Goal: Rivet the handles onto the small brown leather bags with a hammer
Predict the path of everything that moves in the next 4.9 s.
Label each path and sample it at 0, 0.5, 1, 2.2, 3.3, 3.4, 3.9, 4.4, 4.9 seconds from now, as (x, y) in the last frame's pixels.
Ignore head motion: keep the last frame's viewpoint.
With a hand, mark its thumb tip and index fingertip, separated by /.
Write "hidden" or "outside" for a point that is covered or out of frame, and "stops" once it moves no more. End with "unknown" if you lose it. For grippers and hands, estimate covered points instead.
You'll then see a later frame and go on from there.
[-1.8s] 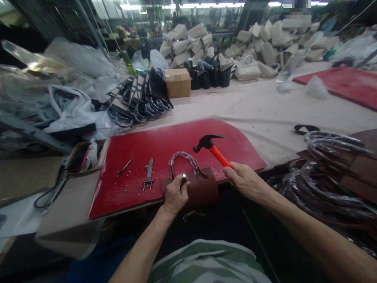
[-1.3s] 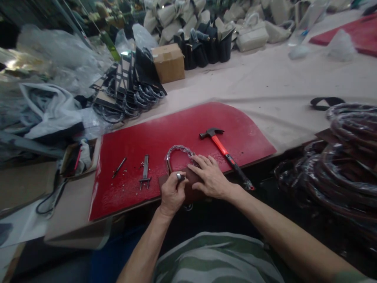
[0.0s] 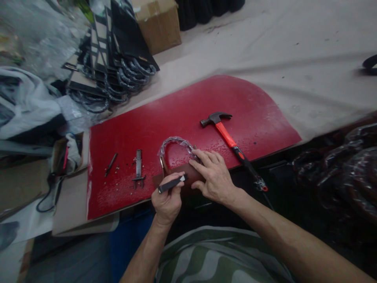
orange-handled claw hammer: (232, 144) (232, 144) (232, 144) hidden (250, 209) (255, 178) (232, 142) stops
flat dark steel chisel punch: (171, 185) (173, 185) (175, 181) (183, 176) (183, 178) (183, 174) (183, 172) (140, 176) (114, 168)
left hand: (180, 181)/(179, 175) (181, 181)/(181, 176) (182, 178)/(184, 174) (186, 177)/(187, 174) (185, 178)/(189, 176) (186, 178)/(188, 176) (186, 176)/(189, 174) (154, 176)/(154, 170) (120, 170)/(121, 170)

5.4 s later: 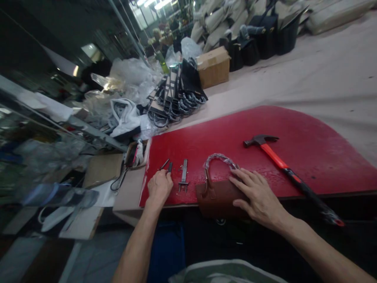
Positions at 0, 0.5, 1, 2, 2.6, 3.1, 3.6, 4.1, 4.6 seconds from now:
orange-handled claw hammer: (284, 167) (284, 167) (284, 167) (284, 167) (287, 168) (318, 182) (301, 177) (293, 174) (290, 179)
thin round steel punch: (164, 164) (167, 162) (216, 181) (222, 188) (226, 189) (229, 190) (229, 191) (231, 190) (215, 184)
left hand: (168, 173)/(167, 175) (165, 162)/(165, 164) (220, 183)/(213, 173) (223, 188)/(223, 186) (227, 191)/(231, 189) (229, 192)/(233, 191) (229, 193)/(233, 192) (230, 194)/(233, 191) (216, 186)/(219, 185)
right hand: (237, 198)/(229, 179) (235, 200)/(229, 180) (234, 204)/(230, 180) (235, 206)/(231, 181) (288, 176)/(291, 171) (300, 189)/(308, 207) unknown

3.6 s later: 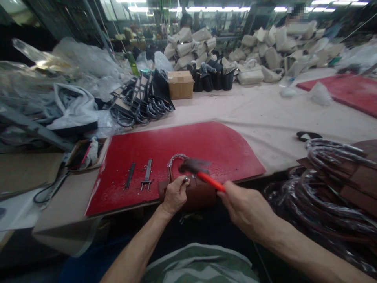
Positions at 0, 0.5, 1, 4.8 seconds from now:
thin round steel punch: (186, 180) (187, 180) (176, 174) (115, 183)
left hand: (186, 181)/(189, 181) (187, 183)/(189, 180) (176, 175)/(179, 175) (93, 266)/(97, 259)

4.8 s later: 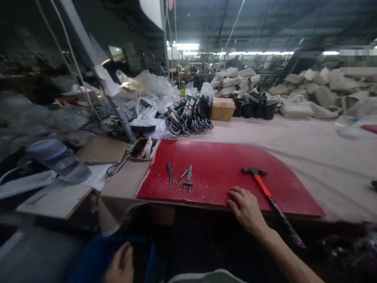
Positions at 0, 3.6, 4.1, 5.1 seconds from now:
brown leather bag with wrapped handle: hidden (226, 211) (217, 190) (216, 196)
left hand: (126, 250)/(127, 246) (200, 204)/(203, 200) (204, 217)/(202, 214) unknown
right hand: (229, 198)/(227, 193) outside (214, 230)/(207, 224) (219, 199)/(223, 184)

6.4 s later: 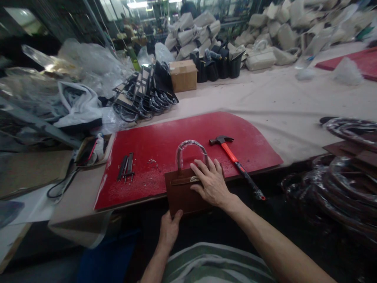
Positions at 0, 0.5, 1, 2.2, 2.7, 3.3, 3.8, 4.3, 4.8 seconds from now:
left hand: (182, 207)/(182, 205) (186, 203)/(172, 180) (184, 191)/(178, 169) (179, 187)/(175, 172) (180, 184)/(178, 173) (173, 180)/(171, 167) (179, 184)/(178, 175) stops
right hand: (192, 185)/(191, 165) (187, 183)/(188, 165) (192, 193)/(191, 165) (193, 185)/(196, 166) (190, 187)/(190, 167) (192, 179)/(192, 161) (189, 185)/(189, 168) (188, 184)/(187, 170) (188, 175)/(184, 171)

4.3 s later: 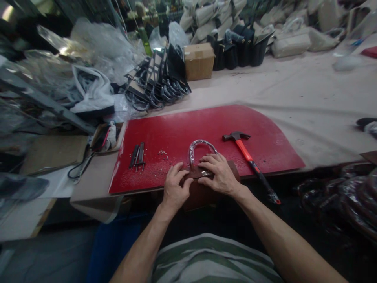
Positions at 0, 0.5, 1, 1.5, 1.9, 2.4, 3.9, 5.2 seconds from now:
pronged steel punch: (141, 156) (141, 156) (141, 156) (141, 156) (141, 157) (142, 156) (153, 162) (160, 177)
left hand: (189, 178)/(190, 172) (190, 178)/(191, 171) (191, 176)/(193, 169) (146, 149)/(139, 152) (145, 152)/(137, 154) (146, 156)/(138, 156) (157, 165)/(150, 167) (171, 178)/(170, 173)
right hand: (198, 179)/(199, 166) (200, 172)/(195, 167) (198, 173)/(194, 164) (198, 174)/(193, 163) (194, 183)/(193, 163) (194, 184)/(191, 159) (193, 185)/(189, 163) (190, 186)/(189, 162)

